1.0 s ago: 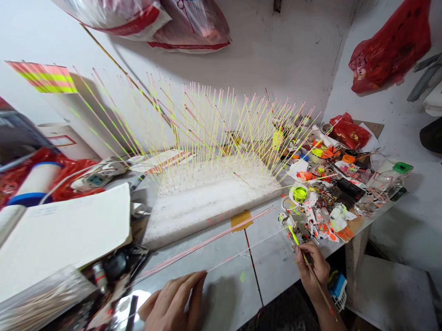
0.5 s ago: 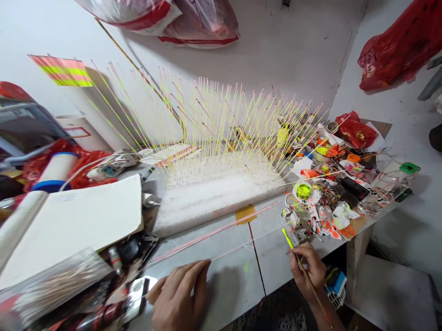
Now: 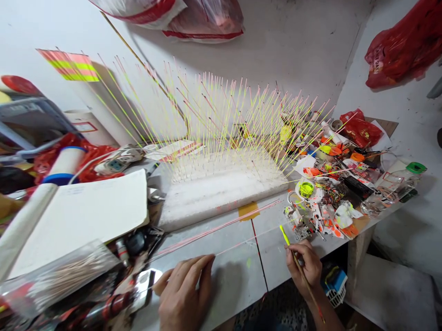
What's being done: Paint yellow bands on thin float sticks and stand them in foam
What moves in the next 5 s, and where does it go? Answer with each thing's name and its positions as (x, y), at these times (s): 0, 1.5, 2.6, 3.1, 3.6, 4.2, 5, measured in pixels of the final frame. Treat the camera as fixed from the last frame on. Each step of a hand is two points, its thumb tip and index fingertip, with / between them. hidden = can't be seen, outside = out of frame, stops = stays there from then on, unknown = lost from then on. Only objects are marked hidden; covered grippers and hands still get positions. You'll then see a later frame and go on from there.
paintbrush with neon yellow tip: (300, 268) (291, 271) (280, 277) (268, 285) (266, 284) (257, 293) (255, 290)
right hand: (290, 251)/(288, 251) (283, 256)/(279, 256) (272, 264)/(268, 265) (263, 275)/(259, 278) (259, 272)/(254, 274) (251, 284)/(247, 286) (248, 281)/(245, 282)

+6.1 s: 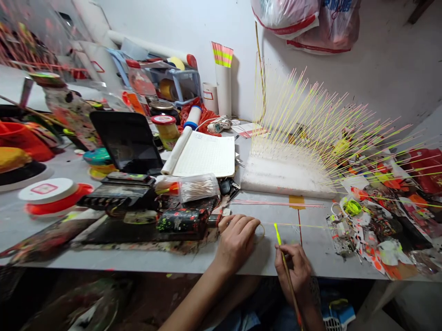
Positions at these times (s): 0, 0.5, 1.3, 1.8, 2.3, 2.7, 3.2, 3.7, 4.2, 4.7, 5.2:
paintbrush with neon yellow tip: (286, 268) (289, 266) (289, 266) (277, 271) (273, 268) (276, 265) (267, 271) (260, 267) (262, 265) (264, 269) (278, 283)
thin pink float stick with yellow bands: (293, 225) (295, 225) (296, 224) (290, 227) (282, 225) (284, 225) (276, 231) (259, 230) (260, 229) (261, 230) (337, 231)
left hand: (252, 225)/(261, 225) (253, 224)/(261, 225) (253, 225)/(260, 225) (250, 224)/(258, 225) (250, 224)/(258, 226) (248, 225)/(258, 226) (244, 225)/(254, 226) (239, 226)/(248, 224) (237, 226)/(248, 224) (236, 225)/(247, 225) (263, 219)/(266, 220)
right hand: (280, 252)/(277, 249) (284, 255)/(281, 252) (283, 254)/(280, 251) (272, 258)/(268, 257) (269, 253)/(264, 251) (272, 253)/(267, 251) (264, 261)/(259, 260) (256, 253)/(251, 251) (258, 253)/(254, 250) (262, 260)/(256, 260) (279, 288)/(275, 296)

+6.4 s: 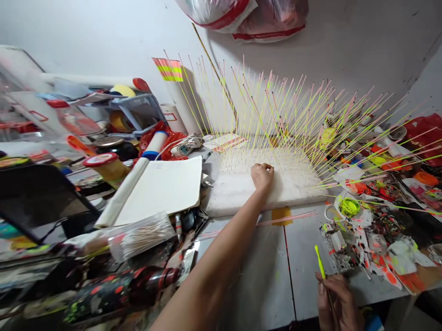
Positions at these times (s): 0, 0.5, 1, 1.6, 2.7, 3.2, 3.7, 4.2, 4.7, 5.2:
paintbrush with neon yellow tip: (326, 285) (351, 299) (391, 207) (384, 204) hidden hidden (418, 260) (393, 317) (360, 304) (356, 299)
thin pink float stick with yellow bands: (271, 154) (273, 160) (298, 176) stops
thin pink float stick with yellow bands: hidden hidden (278, 218) (278, 217) (299, 254) (296, 270) (287, 261) (289, 251) stops
left hand: (271, 165)/(266, 163) (271, 168)/(268, 167) (251, 222)/(249, 219) (249, 220)/(247, 225) (255, 256)/(268, 253) (244, 277)/(257, 279) (236, 272)/(248, 273) (250, 262)/(255, 260) (247, 262)/(252, 257) (248, 261)/(252, 256)
right hand: (322, 288)/(321, 287) (344, 293)/(344, 287) (376, 202)/(375, 208) (366, 196)/(370, 199) unknown

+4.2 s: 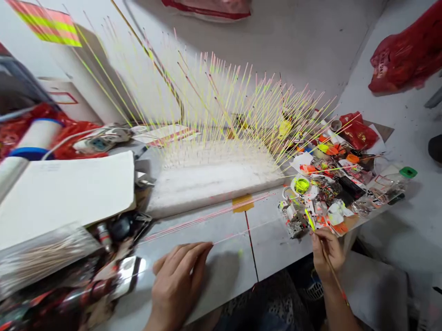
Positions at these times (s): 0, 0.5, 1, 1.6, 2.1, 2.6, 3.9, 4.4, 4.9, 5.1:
paintbrush with neon yellow tip: (325, 255) (305, 254) (303, 252) (303, 253) (291, 259) (295, 256) (285, 263) (269, 272) (274, 271) (274, 271)
right hand: (313, 236)/(314, 235) (296, 239)/(295, 240) (295, 237)/(294, 238) (295, 241)/(294, 242) (284, 244)/(282, 246) (286, 243)/(285, 244) (277, 251)/(275, 252) (262, 258)/(259, 260) (266, 256)/(262, 257) (266, 259)/(262, 260)

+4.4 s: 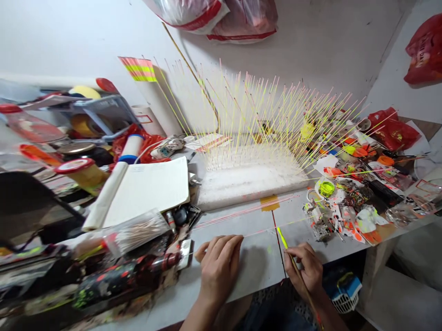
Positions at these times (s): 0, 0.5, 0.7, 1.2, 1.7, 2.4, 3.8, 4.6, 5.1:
paintbrush with neon yellow tip: (296, 268) (300, 267) (300, 268) (283, 270) (287, 268) (272, 276) (261, 282) (245, 290) (245, 287)
thin pink float stick with yellow bands: (275, 228) (274, 229) (274, 229) (273, 229) (273, 229) (272, 230) (259, 235) stops
left hand: (238, 240)/(242, 240) (237, 241)/(243, 239) (237, 241)/(243, 239) (236, 243)/(243, 240) (235, 242)/(243, 241) (234, 243)/(242, 242) (213, 251)/(224, 248) stops
right hand: (288, 254)/(286, 254) (292, 252)/(289, 253) (292, 255)/(289, 255) (278, 259)/(274, 259) (282, 257)/(278, 258) (265, 264)/(260, 264) (255, 268)/(249, 268) (241, 278)/(232, 279) (240, 275)/(233, 275)

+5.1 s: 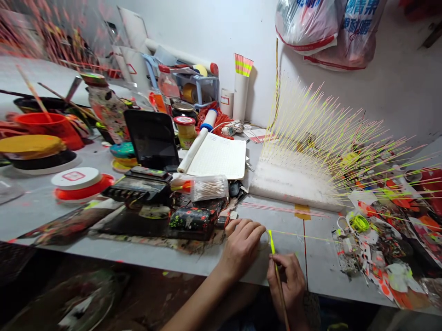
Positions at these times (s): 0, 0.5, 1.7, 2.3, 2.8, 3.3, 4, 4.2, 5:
paintbrush with neon yellow tip: (278, 276) (280, 274) (266, 272) (271, 293) (329, 292) (374, 289) (391, 231) (387, 229) (391, 230)
thin pink float stick with yellow bands: (299, 235) (299, 236) (291, 233) (296, 236) (279, 127) (296, 146) (295, 172) (295, 179) (302, 175)
left hand: (259, 232)/(266, 231) (258, 231)/(266, 232) (244, 230)/(254, 229) (251, 227)/(257, 229) (297, 190)/(294, 192) (300, 172)/(298, 173) unknown
right hand: (275, 263)/(270, 260) (277, 267)/(272, 266) (264, 261)/(258, 259) (275, 297)/(269, 308) (329, 295)/(332, 300) (369, 290)/(365, 287) (381, 222)/(378, 225) (367, 217)/(367, 221) (380, 223)/(381, 229)

